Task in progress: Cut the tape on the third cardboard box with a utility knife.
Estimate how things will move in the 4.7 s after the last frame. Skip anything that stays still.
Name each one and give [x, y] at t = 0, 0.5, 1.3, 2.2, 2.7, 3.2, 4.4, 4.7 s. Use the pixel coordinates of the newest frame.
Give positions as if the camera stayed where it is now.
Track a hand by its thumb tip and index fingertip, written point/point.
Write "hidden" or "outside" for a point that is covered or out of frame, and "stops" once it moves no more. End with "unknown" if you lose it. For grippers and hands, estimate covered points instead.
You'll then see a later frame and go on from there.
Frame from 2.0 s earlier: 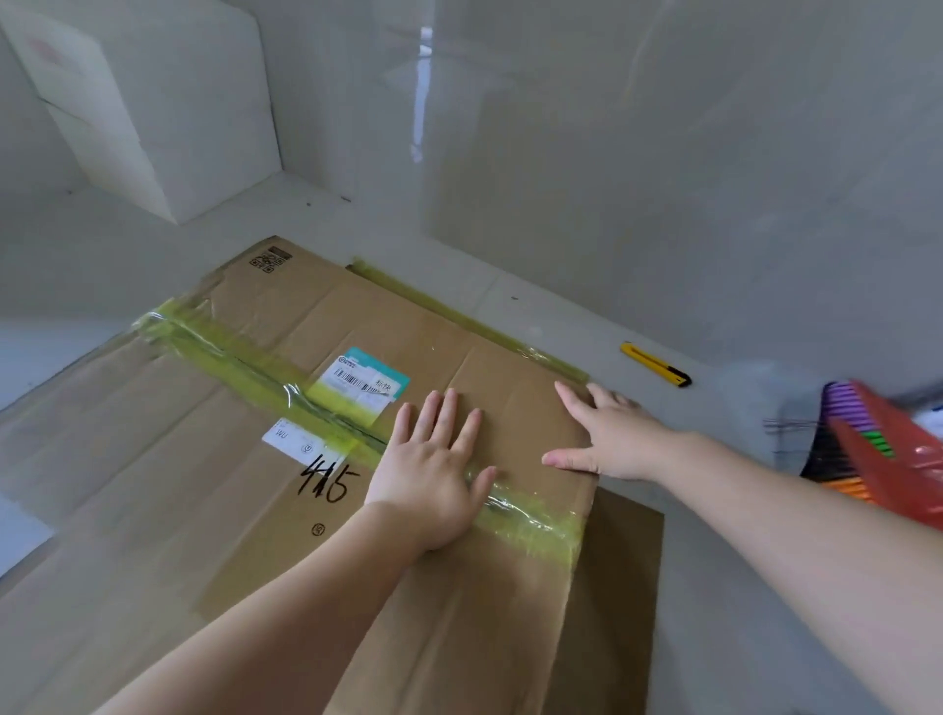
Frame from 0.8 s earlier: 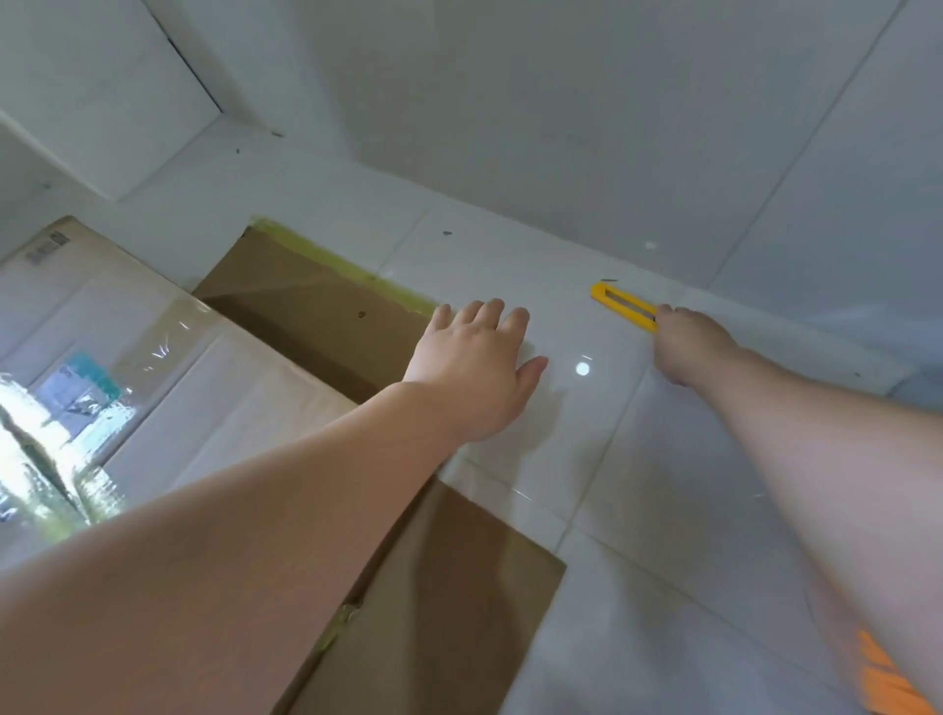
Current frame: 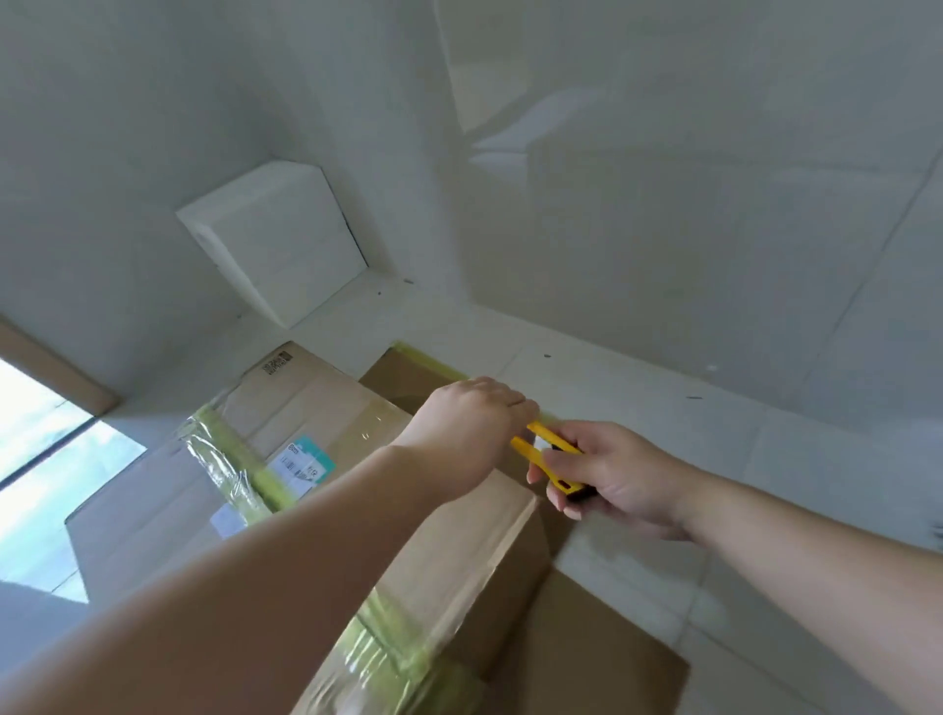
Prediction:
yellow utility knife: [554, 458] [469, 486] [493, 511] [453, 420] [442, 425] [449, 450] [437, 496] [422, 510]
brown cardboard box with yellow tape: [295, 509] [295, 509] [263, 548] [214, 483] [203, 490] stops
left hand: [504, 422]/[535, 417] [420, 445]/[456, 435] outside/[464, 658] [341, 539]/[350, 469] [334, 542]/[342, 474] [328, 581]/[341, 511] [333, 572]/[342, 503] [332, 570]/[341, 501]
right hand: [540, 460]/[531, 465] [447, 477]/[440, 474] [489, 493]/[487, 527] [453, 419]/[449, 408] [439, 421]/[441, 406] [443, 445]/[444, 427] [432, 492]/[426, 477] [412, 506]/[408, 491]

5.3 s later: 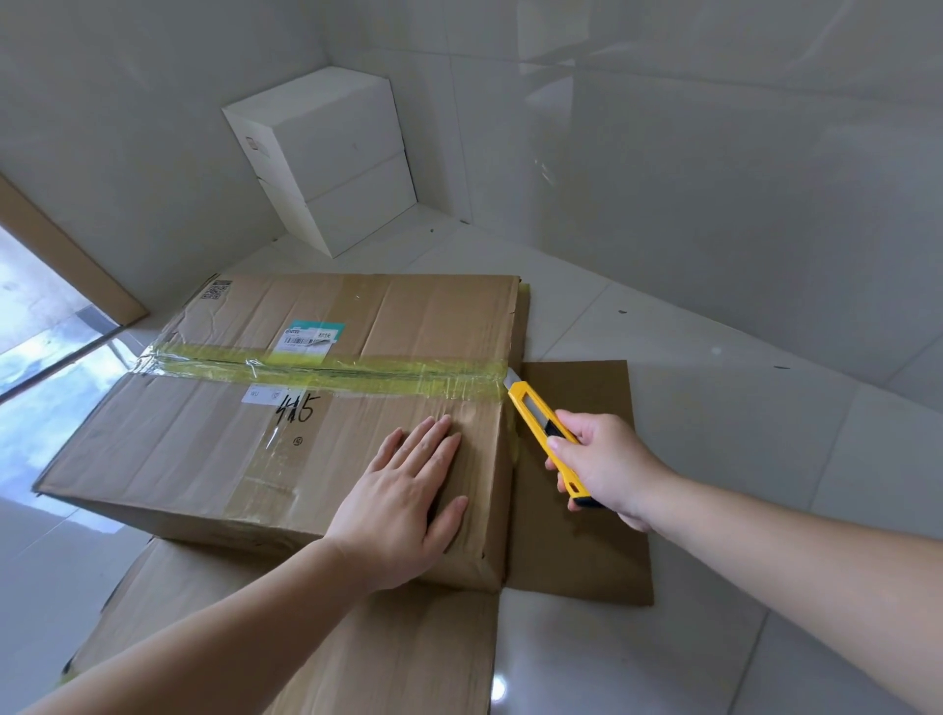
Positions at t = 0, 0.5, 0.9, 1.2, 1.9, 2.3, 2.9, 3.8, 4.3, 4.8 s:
yellow utility knife: [551, 441] [582, 441] [583, 453] [577, 469] [549, 450] [547, 423] [548, 404] [490, 407] [453, 400] [406, 327]
brown cardboard box with yellow tape: [309, 398] [309, 398] [309, 398] [309, 398] [309, 398] [309, 398] [309, 398] [298, 404] [319, 398] [272, 385]
left hand: [467, 492]/[459, 427] [506, 463]/[465, 469] [495, 448]/[475, 472] [493, 450]/[471, 476] [504, 464]/[482, 480] [484, 476]/[466, 417] [489, 480]/[468, 415] [298, 401]/[284, 374] [157, 421]/[116, 415] [93, 463]/[36, 468]
right hand: [553, 437]/[541, 412] [590, 450]/[575, 445] [611, 484]/[581, 444] [597, 503]/[567, 457] [560, 467]/[530, 426] [556, 438]/[529, 391] [556, 415]/[538, 372] [499, 427]/[501, 442] [456, 415]/[471, 421] [410, 339]/[422, 347]

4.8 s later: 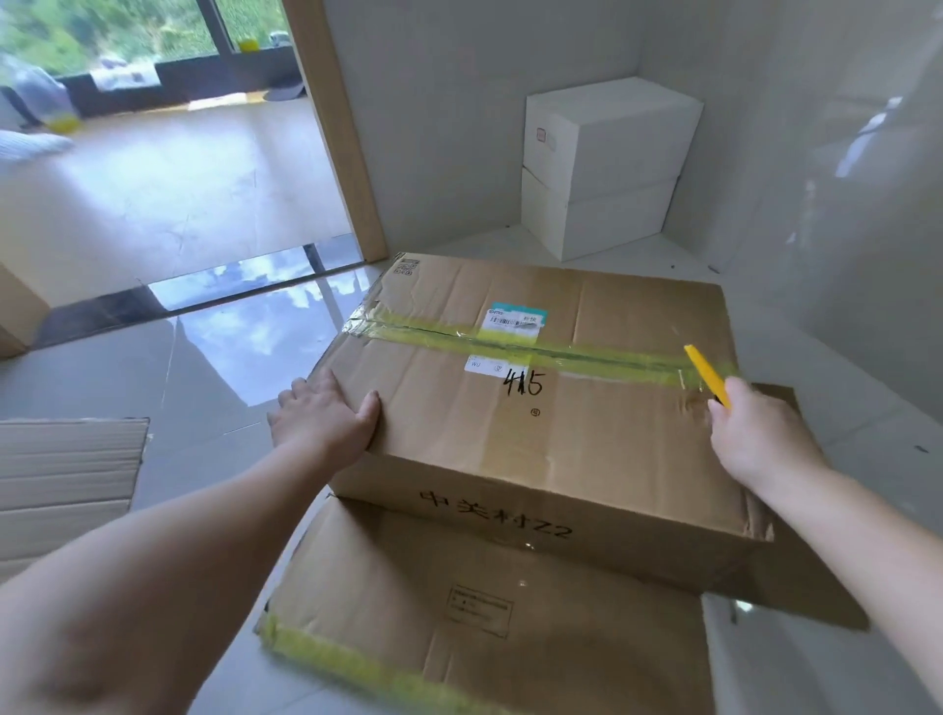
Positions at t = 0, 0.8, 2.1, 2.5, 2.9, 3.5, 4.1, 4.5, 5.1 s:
yellow utility knife: [716, 385] [906, 493] [774, 429] [757, 427] [785, 387] outside [882, 607] [901, 603] [898, 623]
brown cardboard box with yellow tape: [528, 380] [697, 422] [627, 403] [598, 403] [613, 404] [682, 406] [680, 403] [691, 402] [689, 402]
left hand: [371, 390]/[323, 373] [576, 533]/[497, 448] [483, 371]/[442, 348] [486, 434]/[439, 396] [533, 491]/[472, 423] [674, 581]/[627, 444] [690, 563]/[643, 448] [711, 567]/[661, 455] [712, 531]/[720, 488]
right hand: [716, 400]/[728, 414] [899, 509]/[910, 537] [766, 438]/[775, 463] [752, 436]/[769, 462] [773, 402]/[806, 426] outside/[918, 577] [886, 581]/[854, 576] [906, 575]/[871, 576] [895, 579]/[864, 588]

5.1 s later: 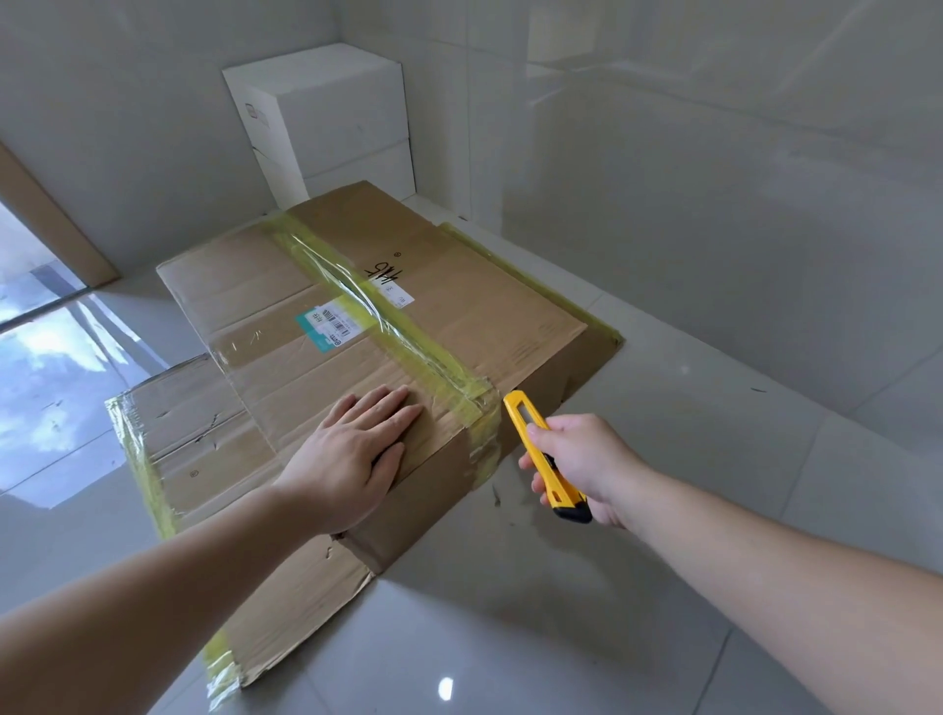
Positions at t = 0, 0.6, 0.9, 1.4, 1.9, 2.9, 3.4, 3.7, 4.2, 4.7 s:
yellow utility knife: [542, 453] [537, 459] [506, 484] [456, 558] [516, 561] [519, 406] [460, 366] [417, 369] [387, 354] [312, 322]
brown cardboard box with yellow tape: [376, 339] [376, 339] [376, 339] [376, 339] [372, 340] [410, 416] [417, 393] [430, 399] [449, 441] [435, 428]
left hand: [401, 439]/[422, 402] [395, 440]/[418, 404] [395, 439]/[419, 405] [367, 423]/[399, 402] [395, 419]/[391, 424] [493, 524]/[466, 526] [292, 354]/[258, 334] [243, 327]/[211, 318] [239, 357]/[195, 358] [252, 330]/[255, 340]
right hand: [533, 423]/[523, 438] [527, 430]/[517, 447] [493, 453]/[484, 467] [437, 519]/[425, 542] [494, 533]/[486, 558] [524, 421]/[524, 432] [465, 380]/[468, 389] [420, 377]/[415, 375] [393, 361]/[401, 369] [321, 323]/[300, 293]

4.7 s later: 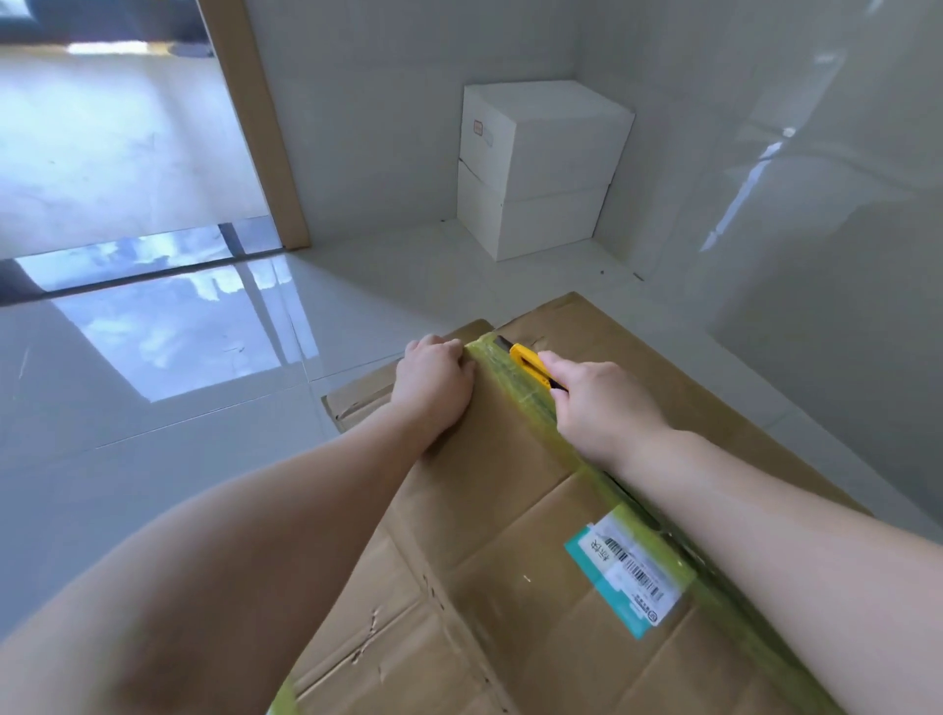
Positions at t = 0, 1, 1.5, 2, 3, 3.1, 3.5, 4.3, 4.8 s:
yellow utility knife: [542, 374] [504, 364] [501, 363] [518, 365] [526, 370] [536, 383] [559, 404] [593, 445] [594, 449]
brown cardboard box with yellow tape: [634, 531] [609, 539] [616, 537] [639, 536] [648, 547] [651, 551] [658, 555] [667, 568] [660, 567]
left hand: [466, 356]/[460, 365] [451, 346]/[457, 361] [459, 337]/[461, 346] [467, 332]/[468, 338] [470, 334]/[470, 340] [468, 336]/[468, 342] [472, 337]/[472, 343] [471, 345]/[474, 350] [512, 400]/[537, 399]
right hand: [555, 380]/[536, 339] [519, 374]/[501, 332] [519, 373]/[499, 335] [537, 375]/[515, 328] [544, 375]/[518, 327] [556, 383]/[525, 339] [578, 403]/[548, 364] [610, 447]/[582, 403] [618, 455]/[581, 403]

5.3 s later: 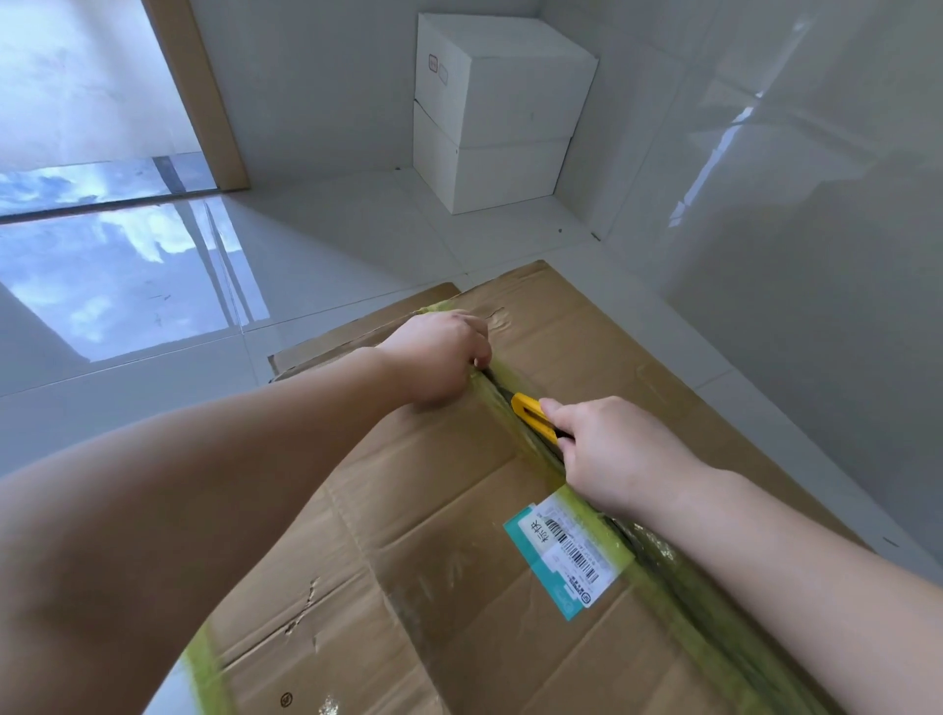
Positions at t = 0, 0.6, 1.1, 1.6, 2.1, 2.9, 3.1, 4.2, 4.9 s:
yellow utility knife: [542, 422] [578, 467] [581, 469] [644, 537] [647, 543] [655, 560] [705, 605] [727, 630] [686, 580]
brown cardboard box with yellow tape: [592, 519] [598, 532] [597, 528] [601, 525] [600, 528] [608, 532] [609, 533] [585, 513] [528, 438]
left hand: [453, 365]/[481, 370] [476, 401]/[509, 399] [487, 409]/[521, 412] [488, 408]/[522, 409] [530, 458]/[563, 465] [535, 465]/[558, 474] [540, 465]/[563, 474] [587, 518]/[604, 519] [511, 424]/[529, 429]
right hand: [570, 428]/[531, 384] [596, 472]/[572, 415] [599, 482]/[572, 410] [667, 554]/[633, 479] [669, 552]/[639, 479] [683, 570]/[638, 497] [726, 608]/[680, 532] [767, 661]/[708, 575] [715, 594]/[668, 516]

